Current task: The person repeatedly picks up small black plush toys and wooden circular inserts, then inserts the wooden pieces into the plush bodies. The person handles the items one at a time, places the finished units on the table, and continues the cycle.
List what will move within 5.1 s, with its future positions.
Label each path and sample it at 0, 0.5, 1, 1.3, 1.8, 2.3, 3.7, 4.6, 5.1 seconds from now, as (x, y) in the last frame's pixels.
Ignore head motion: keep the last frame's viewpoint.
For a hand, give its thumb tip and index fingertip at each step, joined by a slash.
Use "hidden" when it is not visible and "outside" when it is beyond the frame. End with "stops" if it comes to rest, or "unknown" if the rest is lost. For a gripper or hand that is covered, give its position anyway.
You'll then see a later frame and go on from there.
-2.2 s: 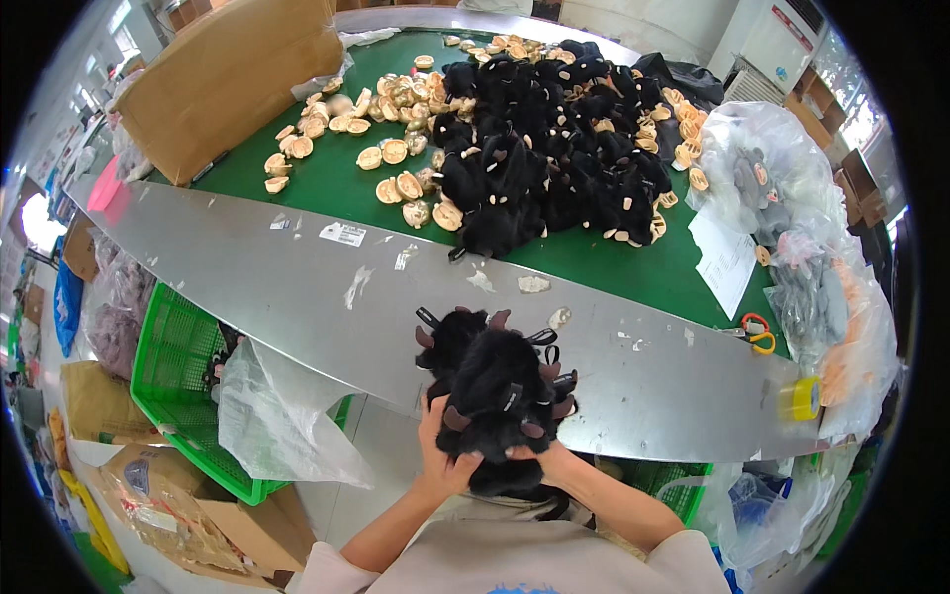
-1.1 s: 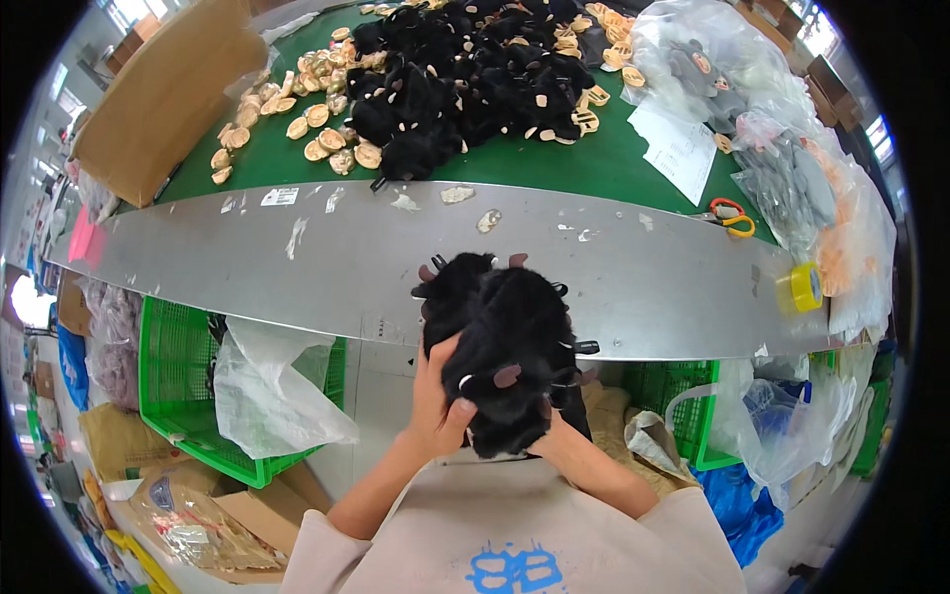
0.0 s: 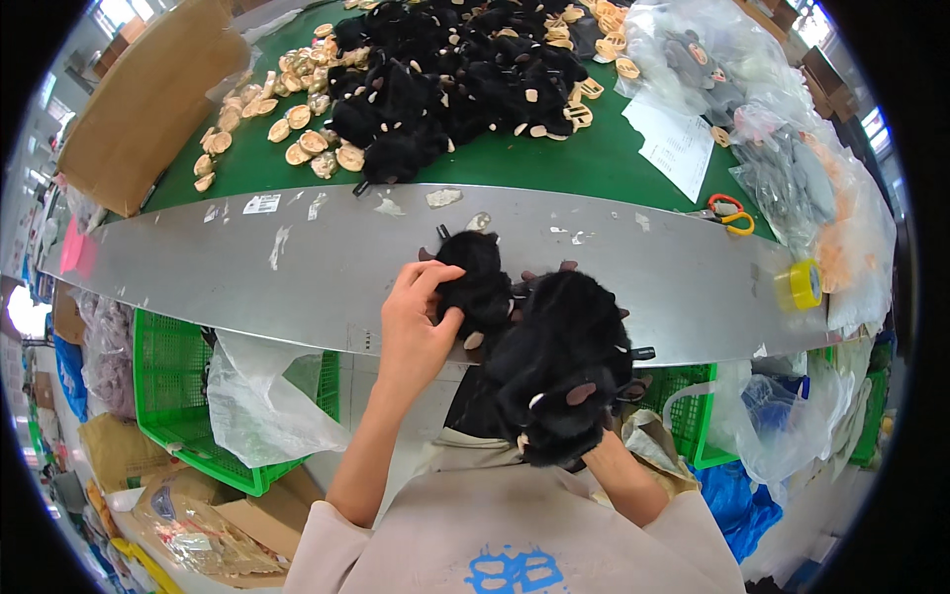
bunch of black plush toys: (561, 364) (571, 357) (501, 385) (448, 395) (353, 435) (197, 399) hidden hidden hidden
black plush toy: (475, 282) (442, 349) (422, 372) (375, 400) hidden hidden hidden hidden hidden
translucent white plastic bag: (267, 401) (267, 401) (267, 401) (267, 401) (234, 417) (212, 421) (238, 392) stops
round gold and beige insert: (325, 165) (325, 165) (325, 165) (325, 165) (325, 165) (325, 165) (344, 156) (627, 334) (625, 329)
left hand: (453, 309)/(456, 270) (442, 318)/(460, 305) (439, 377)/(427, 356) (305, 390)/(272, 386) (155, 405)/(156, 403) (127, 410)/(128, 414) (333, 151)/(324, 129) (513, 99)/(507, 46) (511, 132)/(515, 107)
right hand: (577, 327)/(548, 278) (539, 332)/(538, 266) (440, 376)/(428, 316) (403, 404)/(390, 330) (370, 445)/(349, 415) (240, 411)/(230, 388) (627, 333)/(622, 327) (629, 321)/(633, 320) (623, 318)/(627, 310)

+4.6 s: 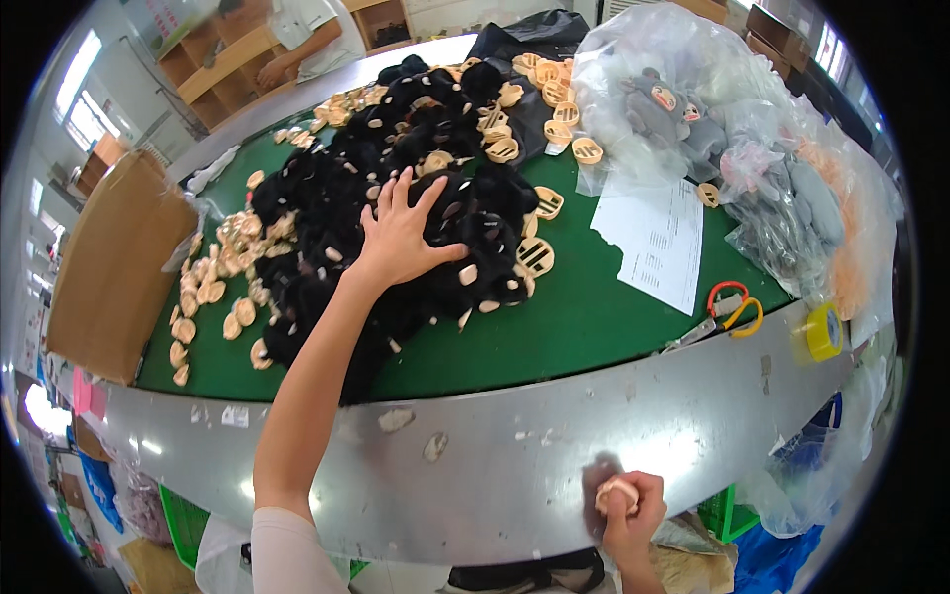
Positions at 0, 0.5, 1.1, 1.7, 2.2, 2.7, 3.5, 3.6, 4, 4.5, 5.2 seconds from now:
round gold and beige insert: (617, 496) (612, 498) (570, 529) (522, 569) (547, 546) outside outside outside (528, 593) (521, 560) (524, 588)
black plush toy: hidden (441, 288) (452, 486) (460, 576) (491, 532) (475, 562) (470, 582) (468, 582) (471, 580) (463, 559) (458, 578)
black plush toy: hidden (497, 314) (520, 390) stops
left hand: (459, 253)/(438, 183) (462, 304)/(461, 271) (437, 492)/(423, 462) (461, 582)/(457, 555) outside/(443, 565) (483, 571)/(476, 535) (473, 577)/(483, 547) (474, 579)/(481, 550) (490, 578)/(479, 566) (474, 560)/(460, 535) (469, 582)/(465, 549)
right hand: (616, 491)/(623, 482) (607, 494)/(614, 480) (568, 533)/(556, 513) (502, 573)/(508, 552) (506, 553)/(515, 542) outside/(526, 582) outside/(516, 573) outside/(511, 576) (501, 593)/(512, 574) (504, 566)/(509, 540) (510, 593)/(505, 570)

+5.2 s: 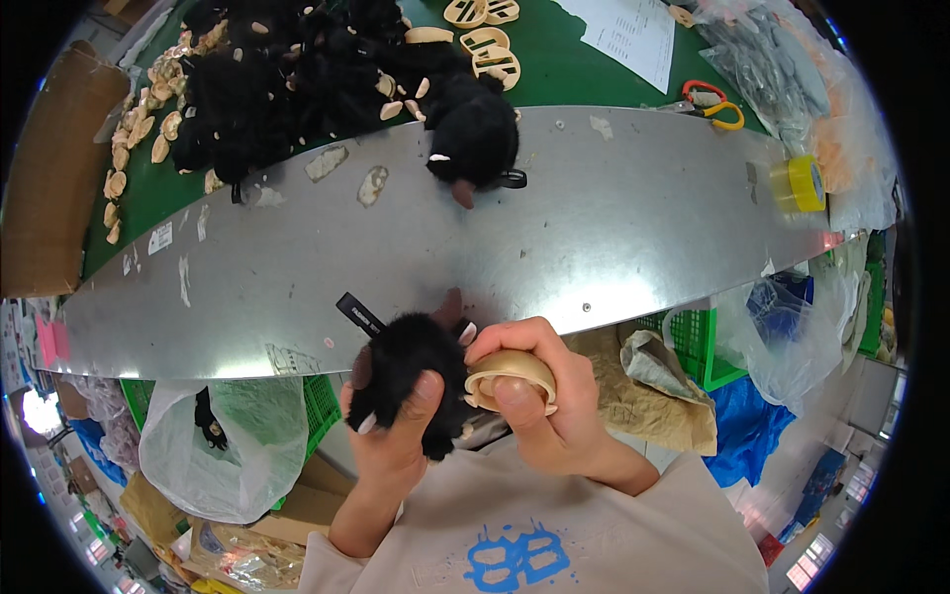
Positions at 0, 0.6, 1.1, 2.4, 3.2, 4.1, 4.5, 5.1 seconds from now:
round gold and beige insert: (511, 380) (483, 354) (499, 380) (504, 377) (487, 359) (492, 416) hidden hidden
black plush toy: (414, 376) (413, 367) (444, 372) (443, 363) (441, 367) (450, 396) (478, 420) (480, 475)
left hand: (430, 377)/(419, 330) (441, 366)/(408, 348) (448, 369)/(455, 352) (462, 376)/(446, 324) (469, 381)/(437, 360) (451, 414)/(455, 381) (457, 433)/(454, 401) (457, 528)/(450, 460)
right hand: (494, 381)/(480, 346) (449, 352)/(474, 305) (458, 382)/(472, 339) (492, 390)/(486, 322) (485, 381)/(472, 307) (513, 460)/(448, 372) (499, 443)/(509, 419) (503, 484)/(525, 478)

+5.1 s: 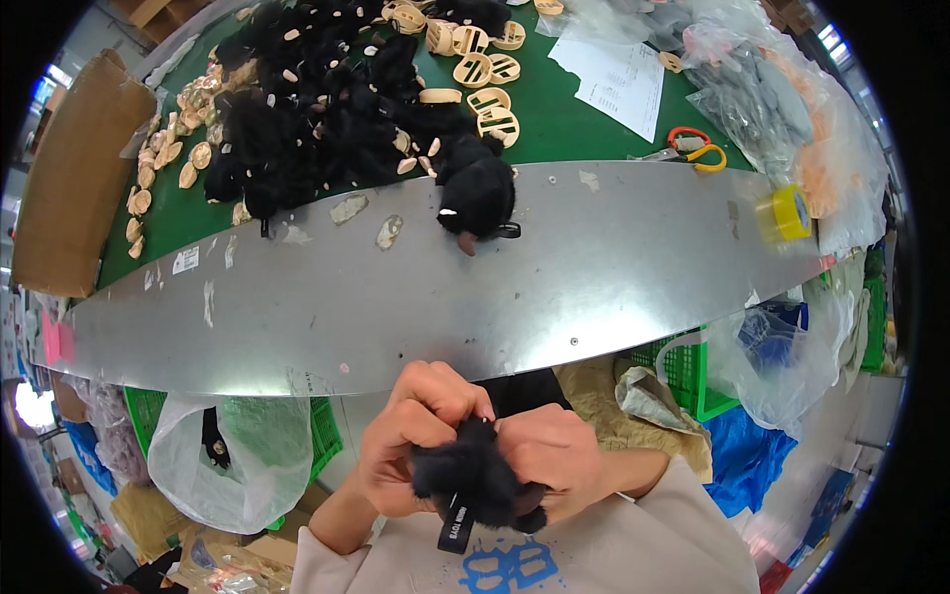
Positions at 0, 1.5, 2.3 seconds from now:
black plush toy: (475, 475) (480, 358) (490, 397)
left hand: (454, 515)/(450, 459) (477, 401)/(479, 382) (485, 388)/(466, 391)
right hand: (496, 488)/(514, 479) (475, 404)/(502, 326) (476, 407)/(464, 328)

